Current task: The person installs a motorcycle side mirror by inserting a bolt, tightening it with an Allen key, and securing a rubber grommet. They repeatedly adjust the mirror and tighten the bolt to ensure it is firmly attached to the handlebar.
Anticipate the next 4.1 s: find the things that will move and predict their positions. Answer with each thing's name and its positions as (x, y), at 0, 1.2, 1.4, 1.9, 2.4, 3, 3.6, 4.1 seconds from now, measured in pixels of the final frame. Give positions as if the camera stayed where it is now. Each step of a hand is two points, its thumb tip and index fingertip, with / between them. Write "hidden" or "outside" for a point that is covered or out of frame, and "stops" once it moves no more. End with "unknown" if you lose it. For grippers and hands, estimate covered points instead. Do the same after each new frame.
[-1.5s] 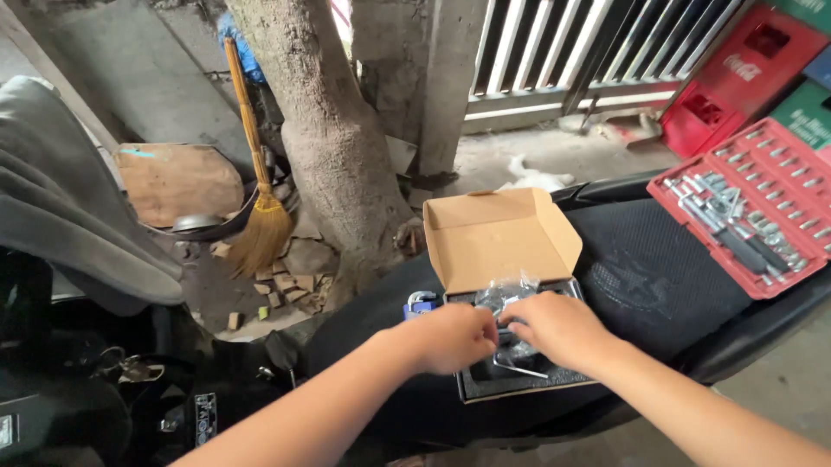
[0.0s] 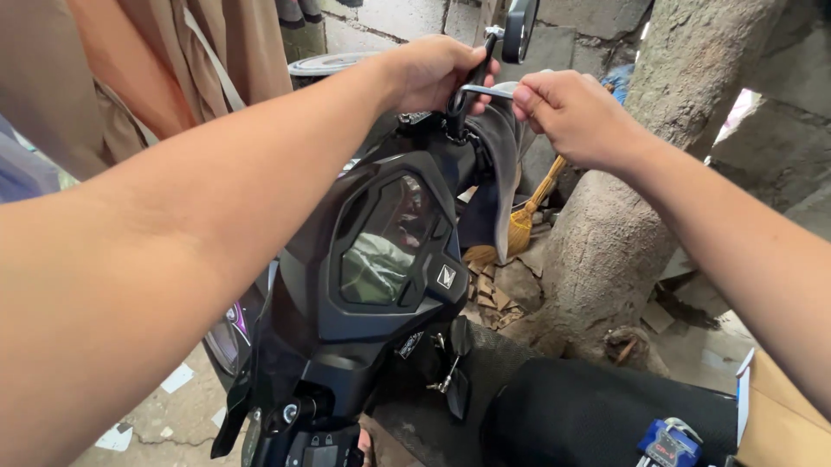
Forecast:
black side mirror with stem: (500, 42) (476, 47) (476, 47) (478, 43) (488, 39) (491, 43) (474, 61) (466, 78)
thick silver Allen key: (493, 91) (484, 89) (483, 96) (459, 99) (465, 98) (474, 97) (465, 82) (462, 85)
left hand: (486, 47)/(497, 70) (475, 45)/(481, 53) (476, 45)/(477, 55) (476, 46)/(474, 56) (471, 51)/(472, 64) (481, 37)/(492, 54) (480, 33)/(502, 64) (485, 33)/(494, 59)
right hand: (514, 91)/(528, 117) (507, 96)/(528, 104) (494, 103)/(521, 116) (461, 105)/(462, 128) (453, 84)/(457, 94) (472, 89)/(487, 117) (467, 80)/(483, 81) (462, 84)/(475, 84)

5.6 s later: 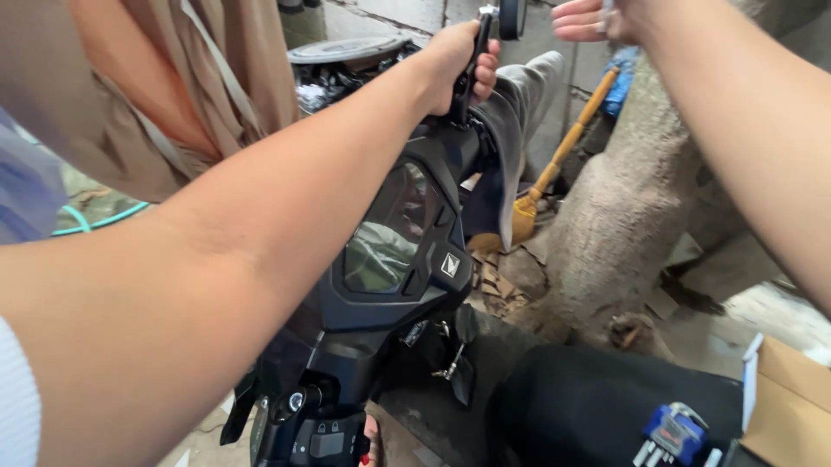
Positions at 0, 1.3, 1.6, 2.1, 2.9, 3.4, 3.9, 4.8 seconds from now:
black side mirror with stem: (491, 26) (521, 31) (524, 36) (509, 27) hidden hidden hidden (501, 27)
left hand: (483, 25)/(489, 47) (496, 13)/(495, 55) (504, 14)/(495, 59) (487, 11)/(492, 53) (749, 391)/(750, 374) (784, 441)/(789, 410) (807, 429)/(796, 388) (486, 17)/(493, 52)

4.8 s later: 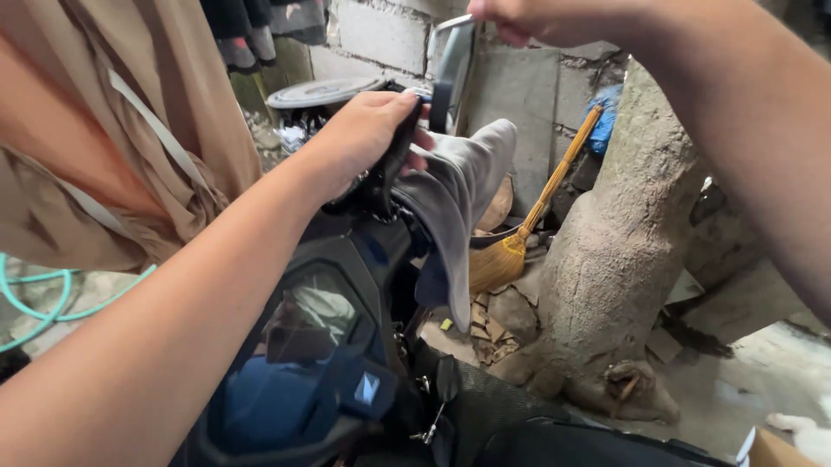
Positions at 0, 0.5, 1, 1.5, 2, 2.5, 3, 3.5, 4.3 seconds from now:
black side mirror with stem: (430, 104) (435, 97) (440, 102) (444, 107) (444, 75) (446, 77) (442, 100) (452, 102) (484, 59)
thin silver Allen key: (456, 22) (442, 55) (437, 66) (429, 57) (422, 50) (412, 52) (412, 62) (429, 82) (389, 25)
left hand: (410, 96)/(424, 128) (413, 84)/(427, 106) (426, 66)/(433, 95) (429, 72)/(436, 95) (449, 80)/(437, 118) (448, 82)/(434, 112) (413, 88)/(421, 110) (425, 83)/(433, 108) (432, 102)/(436, 106)
right hand: (479, 10)/(502, 44) (440, 25)/(466, 44) (428, 41)/(444, 52) (421, 54)/(429, 65) (400, 32)/(410, 49) (386, 34)/(402, 56) (374, 46)/(394, 58) (348, 55)/(383, 63) (360, 19)/(382, 33)

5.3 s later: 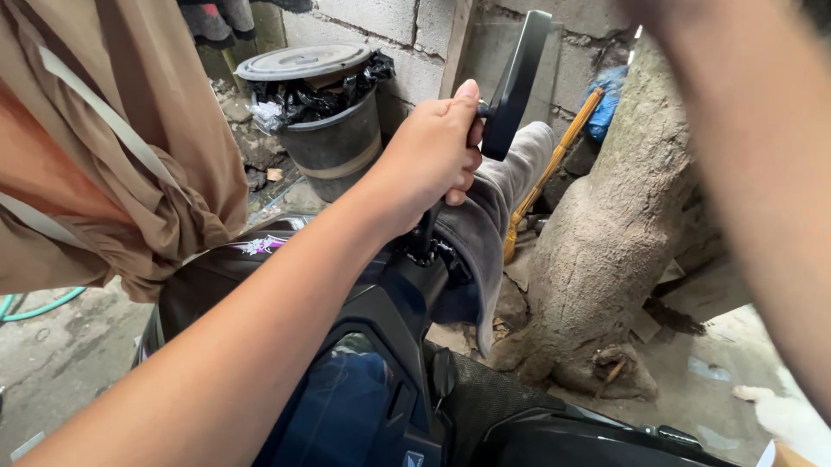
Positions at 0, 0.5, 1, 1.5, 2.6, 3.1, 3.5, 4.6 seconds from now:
thin silver Allen key: hidden hidden (551, 66) (556, 80) (571, 131) (554, 104) (560, 111) (631, 150)
left hand: (474, 87)/(469, 142) (472, 138)/(477, 157) (446, 142)/(472, 175) (449, 142)/(471, 171) (459, 133)/(466, 166) (457, 107)/(473, 156) (482, 87)/(484, 132) (490, 84)/(508, 130)

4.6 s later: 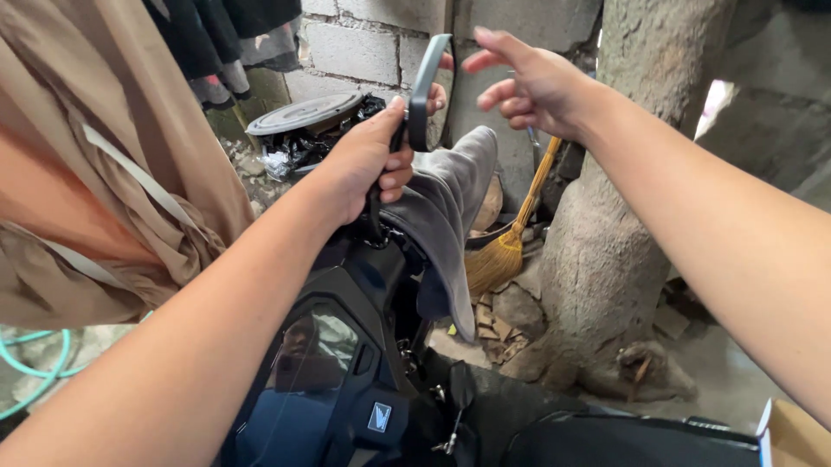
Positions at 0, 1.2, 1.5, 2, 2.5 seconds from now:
left hand: (399, 99)/(419, 131) (393, 104)/(406, 143) (376, 131)/(404, 162) (320, 136)/(341, 155) (161, 365)/(211, 359)
right hand: (479, 35)/(469, 72) (435, 34)/(432, 82) (441, 38)/(435, 91) (433, 46)/(432, 95) (420, 26)/(422, 65)

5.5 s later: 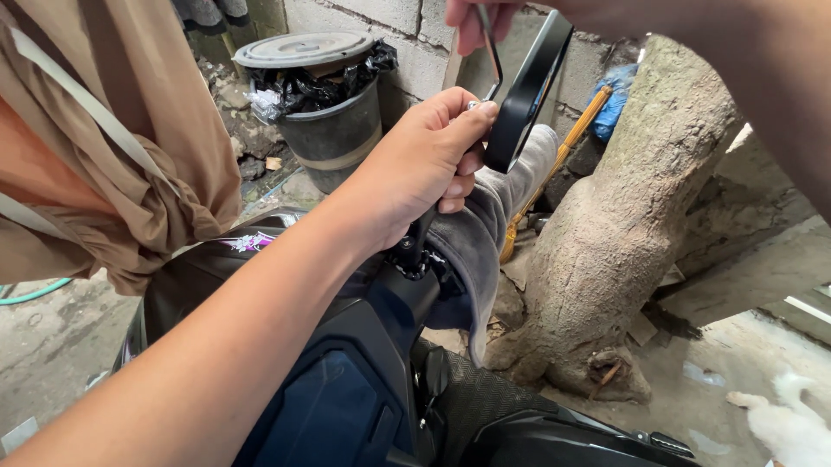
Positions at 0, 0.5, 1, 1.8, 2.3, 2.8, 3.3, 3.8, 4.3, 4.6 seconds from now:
black side mirror with stem: (517, 106) (516, 102) (512, 109) (523, 111) (515, 113) (519, 107) (450, 132) (444, 134) (452, 158) (484, 128)
thin silver Allen key: hidden hidden (471, 44) (494, 48) (483, 118) (472, 186) (462, 252) (409, 204) hidden hidden
left hand: (492, 105)/(483, 137) (492, 102)/(489, 133) (490, 104)/(487, 128) (494, 100)/(490, 132) (480, 96)/(484, 137) (483, 88)/(484, 136) (410, 159)/(442, 146) (416, 146)/(446, 137) (425, 172)/(451, 154) (452, 167)/(476, 148)

